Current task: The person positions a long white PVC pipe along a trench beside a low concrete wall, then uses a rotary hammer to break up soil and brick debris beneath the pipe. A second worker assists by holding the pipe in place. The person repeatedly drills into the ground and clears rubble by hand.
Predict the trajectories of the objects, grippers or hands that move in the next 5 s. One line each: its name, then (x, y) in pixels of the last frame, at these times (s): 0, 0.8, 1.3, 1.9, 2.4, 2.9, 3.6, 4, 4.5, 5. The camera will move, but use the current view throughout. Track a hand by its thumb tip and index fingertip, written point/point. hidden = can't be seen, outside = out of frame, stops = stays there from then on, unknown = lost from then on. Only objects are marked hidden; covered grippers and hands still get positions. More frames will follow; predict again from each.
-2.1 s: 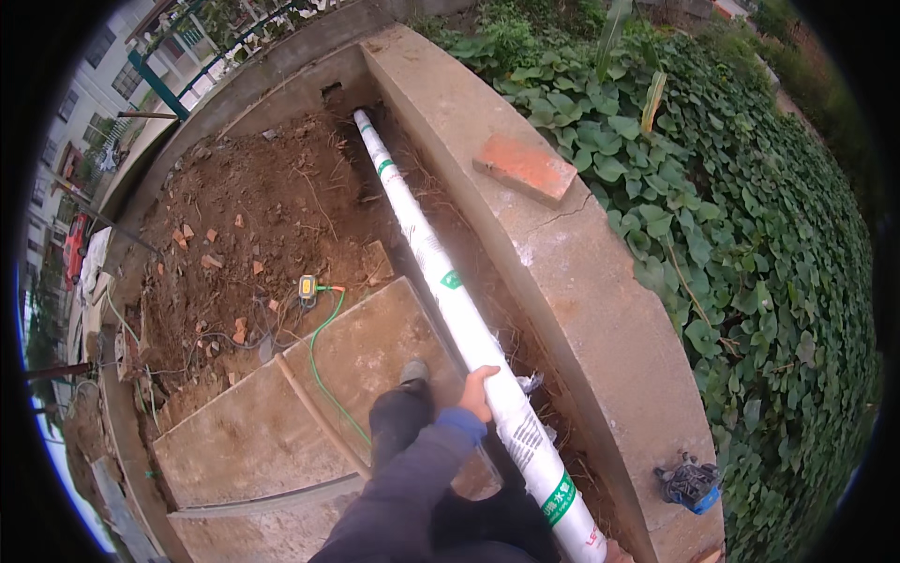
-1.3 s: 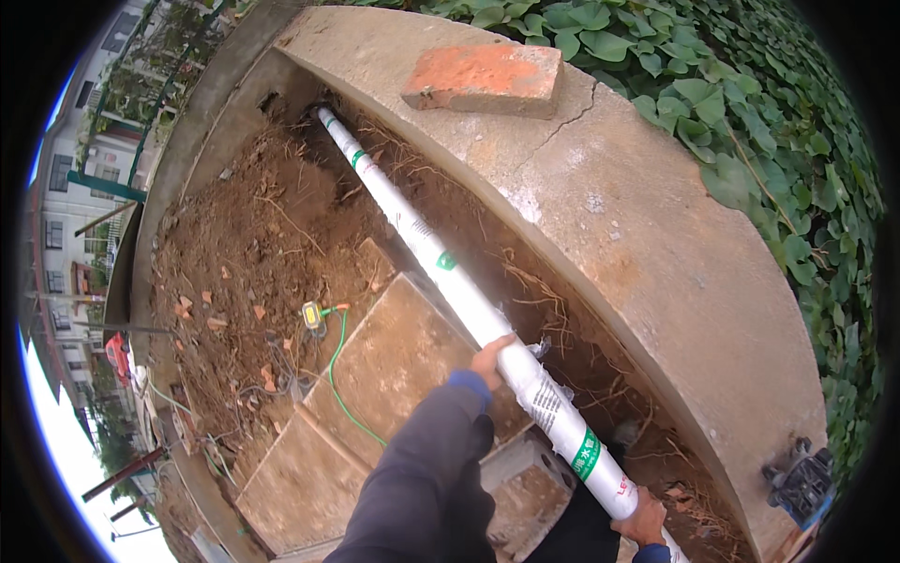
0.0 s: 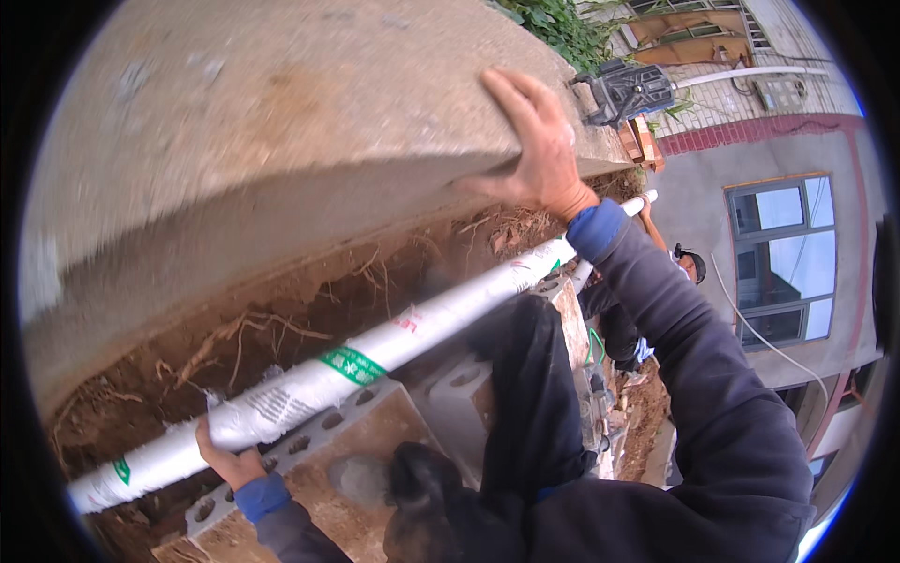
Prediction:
long white PVC pipe with green bands: (354, 366) (344, 353) (335, 375) (443, 341) (423, 360) (423, 360) (423, 360) (423, 360) (358, 371) (335, 376)
left hand: (201, 419)/(208, 404) (189, 411)/(194, 395) (198, 416)/(209, 404) (213, 411)/(220, 414) (139, 169)/(97, 141) unknown
right hand: (462, 179)/(484, 72) (469, 192)/(487, 95) (459, 196)/(471, 93) (443, 182)/(445, 115) (415, 168)/(432, 100) (418, 168)/(425, 99) (509, 199)/(533, 122) (504, 319)/(501, 319) (340, 377)/(334, 368) (340, 395)/(322, 375)

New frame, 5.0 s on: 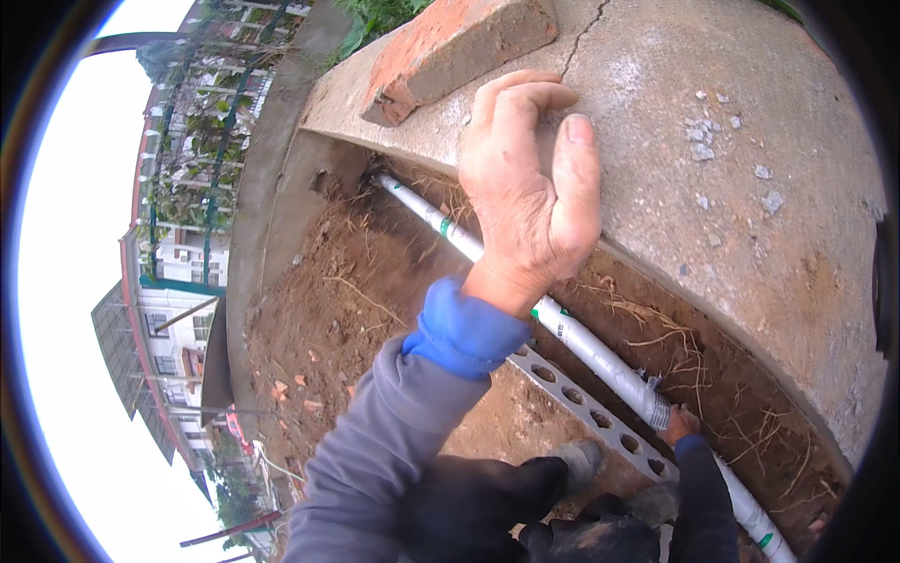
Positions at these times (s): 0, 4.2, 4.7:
long white PVC pipe with green bands: (678, 426) (703, 454) (703, 454)
left hand: (582, 127)/(563, 96) (659, 405)/(625, 382) (561, 356)/(561, 353)
right hand: (661, 437)/(675, 413) (655, 452)/(658, 450) (670, 463)/(677, 467)

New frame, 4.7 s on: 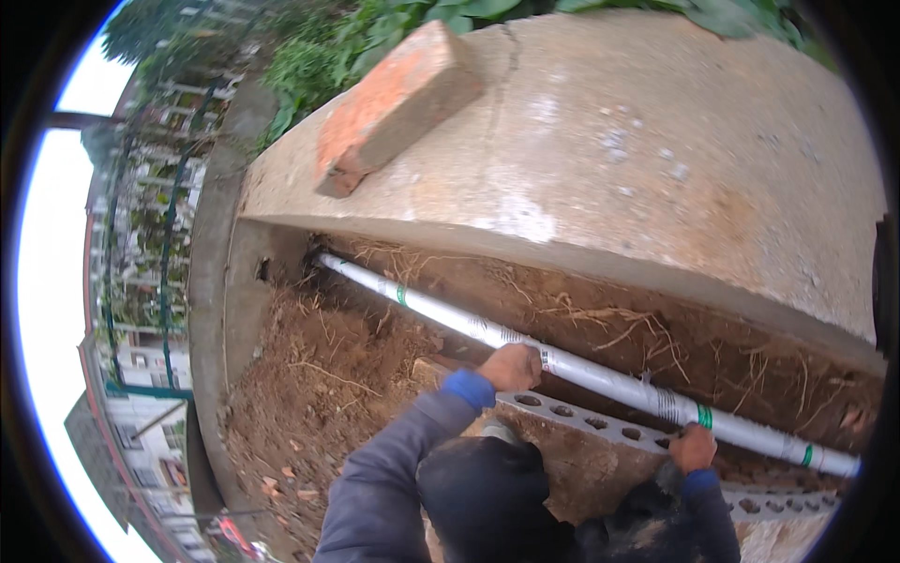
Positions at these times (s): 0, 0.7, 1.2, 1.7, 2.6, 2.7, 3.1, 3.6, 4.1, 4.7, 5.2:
long white PVC pipe with green bands: (703, 417) (691, 423) (709, 424) (748, 412) (745, 445) (748, 439) (787, 397) (756, 403) (773, 404) stops
left hand: (535, 378)/(534, 376) (476, 426)/(473, 429) (482, 399)/(483, 401) (500, 378)/(500, 381) (496, 352)/(501, 335) (510, 356)/(502, 324) (544, 319)/(555, 318) (564, 346)/(570, 348) (554, 336)/(570, 341) (561, 356)/(567, 370) (646, 416)/(652, 394)
right hand: (673, 438)/(682, 438) (680, 435)/(687, 409) (693, 439)/(696, 403) (732, 433)/(718, 434) (755, 467)/(761, 431) (757, 458)/(764, 424) (794, 408)/(801, 384) (761, 479)/(782, 472) (814, 401)/(806, 398) (807, 408)/(797, 401) (800, 433)/(795, 436)

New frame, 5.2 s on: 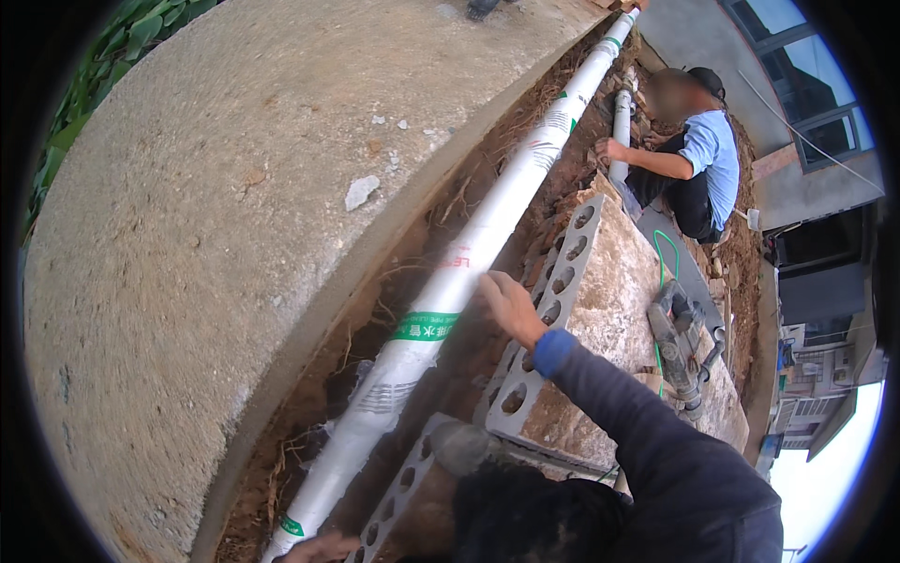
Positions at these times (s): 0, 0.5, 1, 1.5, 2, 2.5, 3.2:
left hand: outside/(326, 543) (151, 377)/(90, 290) (176, 285)/(116, 213) (197, 282)/(123, 208) (211, 294)/(148, 225) (230, 274)/(174, 212) (191, 166)/(140, 167)
right hand: (477, 280)/(482, 276) (515, 331)/(531, 321) (504, 346)/(519, 343) (508, 342)/(521, 340) (529, 309)/(529, 320) (740, 393)/(724, 400) (791, 389)/(790, 385)

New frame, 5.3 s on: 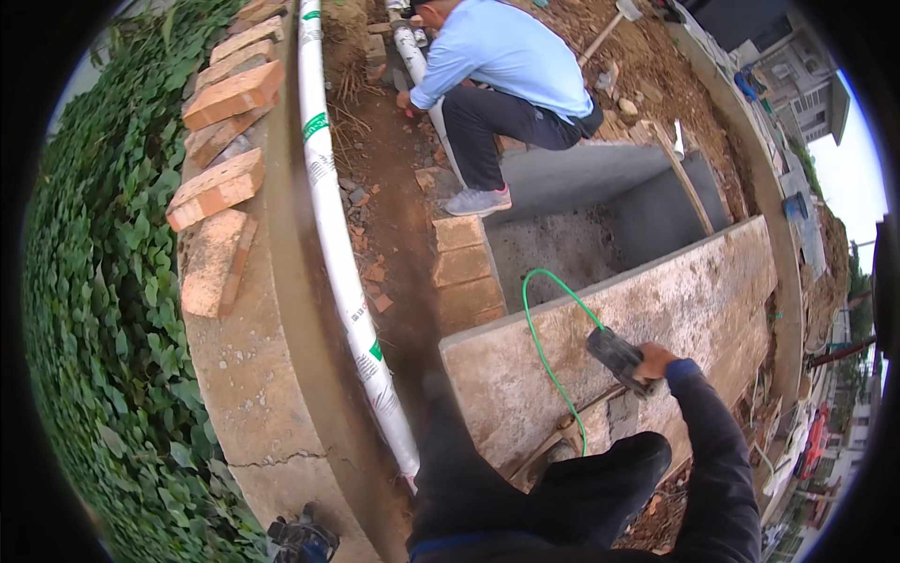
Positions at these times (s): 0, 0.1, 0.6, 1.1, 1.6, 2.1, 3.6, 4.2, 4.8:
rotary hammer with green cord: (624, 360) (637, 363) (538, 364) (441, 371) (439, 308) (451, 290) (440, 327) (438, 316) (421, 309)
left hand: outside (340, 561)/outside (339, 558)/outside outside (488, 342)/(465, 327) (514, 290)/(498, 291) (473, 346)/(472, 342) (470, 333)/(472, 335) (449, 337)/(447, 335)
right hand: (634, 379)/(636, 369) (662, 382)/(659, 367) (614, 393)/(607, 361) (533, 356)/(503, 336) (492, 304)/(483, 304) (486, 234)/(492, 240) (488, 341)/(485, 334) (484, 336)/(484, 328) (451, 330)/(454, 323)

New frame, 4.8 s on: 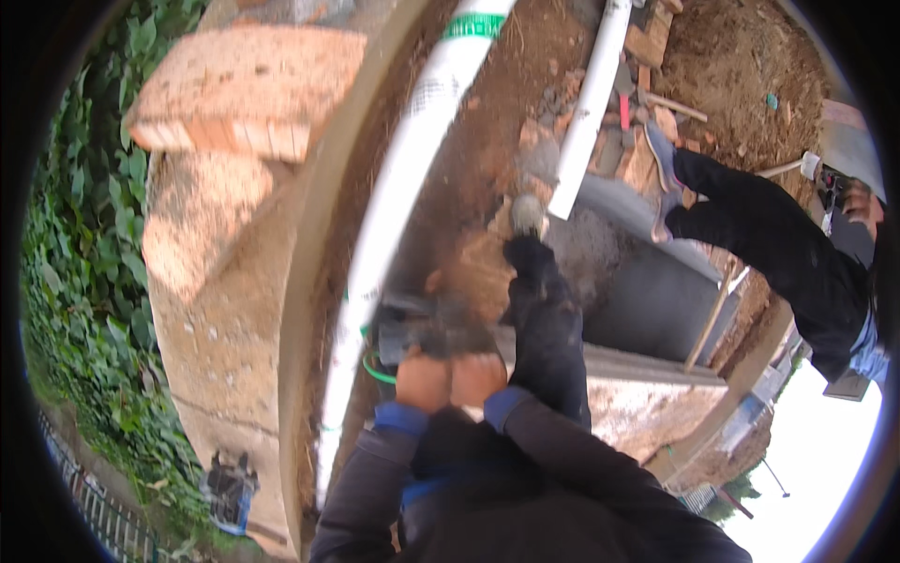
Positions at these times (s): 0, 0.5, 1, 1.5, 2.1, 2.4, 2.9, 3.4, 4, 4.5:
rotary hammer with green cord: (439, 331) (424, 325) (407, 305) (433, 340) (427, 334) (423, 315) (403, 309) (417, 320) (438, 356) (446, 338)
left hand: (447, 380)/(445, 375) (419, 374)/(420, 362) (421, 348)/(418, 337) (449, 392)/(449, 384) (432, 379)/(432, 374) (421, 349)/(416, 348) (410, 357)/(406, 349) (428, 354)/(424, 349) (466, 414)/(463, 411) (461, 383)/(458, 379)
right hand: (453, 379)/(459, 368) (433, 371)/(438, 369) (427, 344)/(432, 343) (459, 388)/(463, 379) (448, 384)/(453, 379) (434, 356)/(434, 349) (423, 343)/(427, 343) (434, 349)/(437, 349) (479, 418)/(482, 406) (472, 387)/(476, 378)

